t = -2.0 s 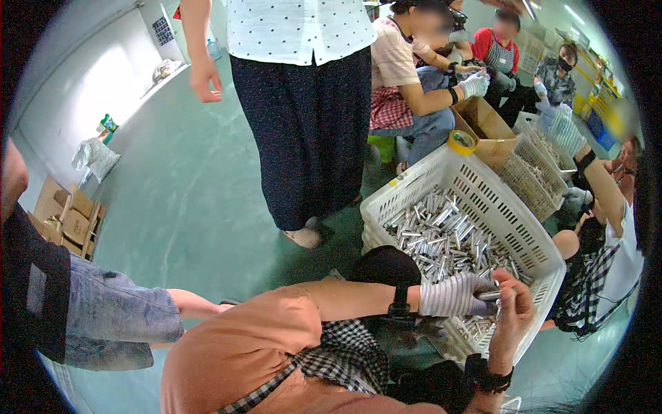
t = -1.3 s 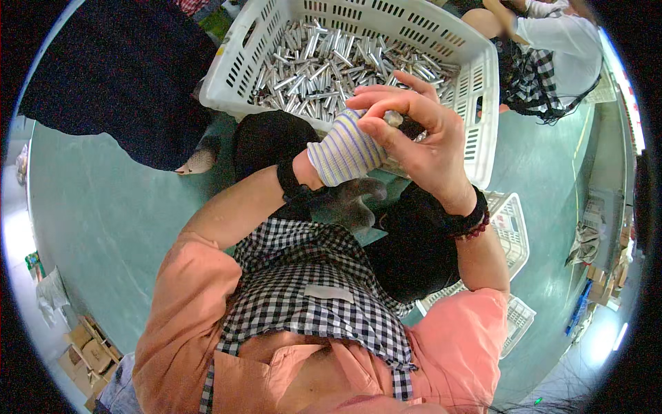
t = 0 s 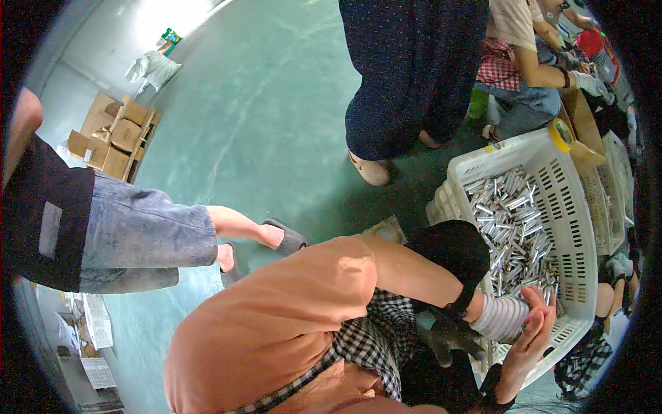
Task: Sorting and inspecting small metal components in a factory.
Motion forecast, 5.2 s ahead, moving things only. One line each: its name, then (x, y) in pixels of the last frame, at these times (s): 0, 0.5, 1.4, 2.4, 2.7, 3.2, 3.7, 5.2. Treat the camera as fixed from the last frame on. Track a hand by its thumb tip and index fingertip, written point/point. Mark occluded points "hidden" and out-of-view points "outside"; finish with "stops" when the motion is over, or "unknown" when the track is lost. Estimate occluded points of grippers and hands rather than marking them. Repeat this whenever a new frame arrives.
dirty grey work glove: (451, 336) (458, 337) (454, 334) (462, 323) (465, 327) (462, 322) (464, 329) (458, 323)
left hand: (524, 335)/(530, 330) (536, 322)/(541, 323) (521, 283)/(538, 285) (514, 299)/(527, 301) (518, 309)/(523, 311) (527, 283)/(532, 290) (526, 284)/(534, 294) (515, 298)/(524, 299)
right hand: (544, 311)/(530, 313) (543, 302)/(534, 308) (531, 298)/(532, 290) (531, 306)/(551, 288) (541, 312)/(549, 289) (537, 304)/(534, 295) (531, 302)/(533, 293) (533, 307)/(528, 295)

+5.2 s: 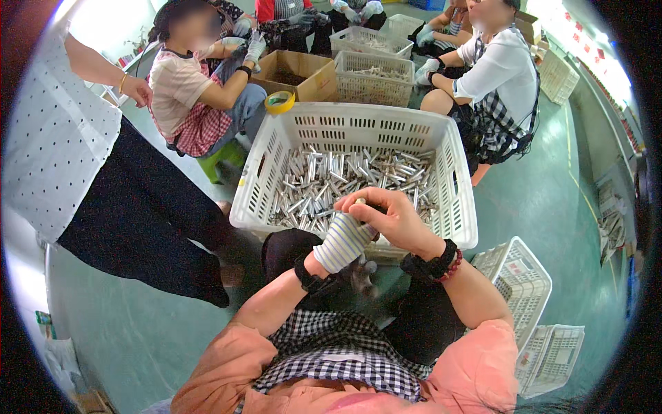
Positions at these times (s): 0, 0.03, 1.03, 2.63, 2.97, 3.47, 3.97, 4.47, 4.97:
bunch of silver metal tubes: (360, 203) (361, 202) (359, 212) (361, 211) (360, 213) (358, 210) (364, 213) (361, 220) (375, 269)
dirty grey work glove: (361, 275) (362, 275) (363, 277) (362, 274) (361, 273) (362, 272) (363, 272) (359, 274) (340, 295)
left hand: (365, 215)/(372, 205) (366, 217)/(372, 206) (359, 214)/(367, 209) (351, 211)/(365, 204) (355, 213)/(366, 207) (358, 212)/(370, 198) (357, 215)/(366, 200) (360, 227)/(367, 207) (367, 275)/(383, 250)
right hand: (355, 209)/(348, 209) (355, 208)/(348, 208) (353, 223)/(350, 220) (355, 219)/(348, 211) (353, 221)/(349, 215) (354, 223)/(342, 200) (350, 223)/(344, 207) (348, 229)/(344, 206) (354, 268)/(342, 223)

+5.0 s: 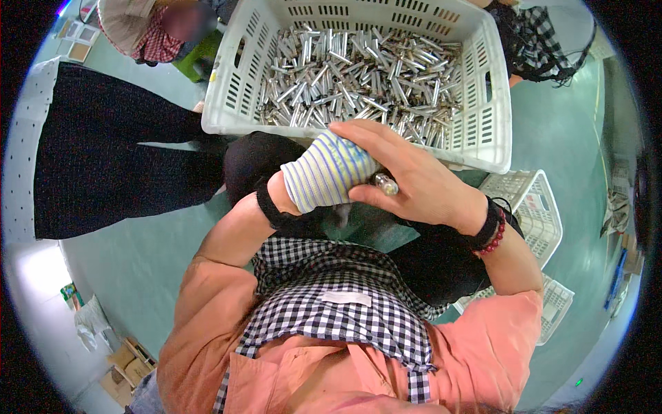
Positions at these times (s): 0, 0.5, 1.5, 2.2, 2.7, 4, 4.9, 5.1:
bunch of silver metal tubes: (385, 183) (408, 215) (397, 208) (375, 86) (364, 78) (346, 77) (326, 51) (322, 51)
dirty grey work glove: (339, 215) hidden hidden (351, 180) (357, 165) (352, 170) (334, 168) (331, 155)
silver metal tube: hidden hidden (413, 114) (428, 51) (394, 55) (375, 55) (398, 48) (409, 62)
left hand: (375, 191)/(397, 159) (394, 205)/(394, 194) (393, 189)/(380, 179) (370, 100)/(370, 87) (376, 91)/(372, 84) (371, 88)/(369, 94) (312, 44)/(340, 51) (332, 49)/(348, 52)
right hand: (357, 192)/(341, 126) (425, 196)/(391, 139) (426, 122)/(423, 115) (446, 74)/(442, 63) (414, 85)/(407, 73) (408, 68)/(396, 103) (406, 68)/(388, 68) (390, 79)/(375, 77)

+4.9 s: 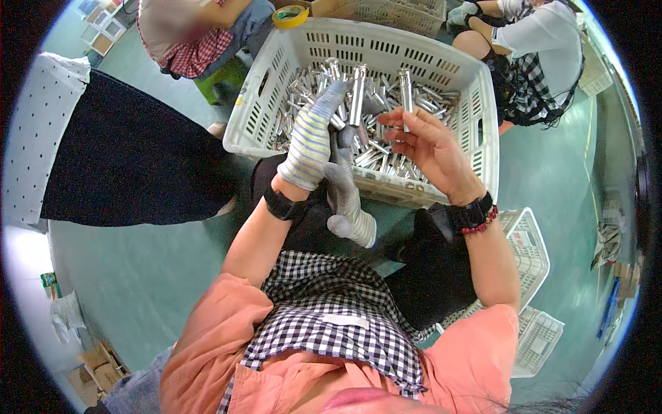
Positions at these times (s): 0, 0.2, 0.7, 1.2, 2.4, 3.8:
bunch of silver metal tubes: (350, 93) (347, 93) (340, 89) (337, 93) (352, 116) (364, 122)
dirty grey work glove: (345, 191) (345, 181) (356, 183) (355, 185) (356, 191) (367, 203)
silver metal tube: (407, 96) (414, 108) (391, 114) (364, 117) (386, 103) (397, 114)
left hand: (340, 86)/(361, 94) (356, 92)/(367, 96) (359, 90)/(374, 97) (357, 95)/(364, 109) (391, 127)/(394, 127) (391, 136)/(394, 121)
right hand: (412, 113)/(397, 112) (398, 121)/(386, 119) (397, 105)/(382, 109) (377, 121)/(363, 132) (415, 103)/(407, 87) (380, 125)/(374, 104)

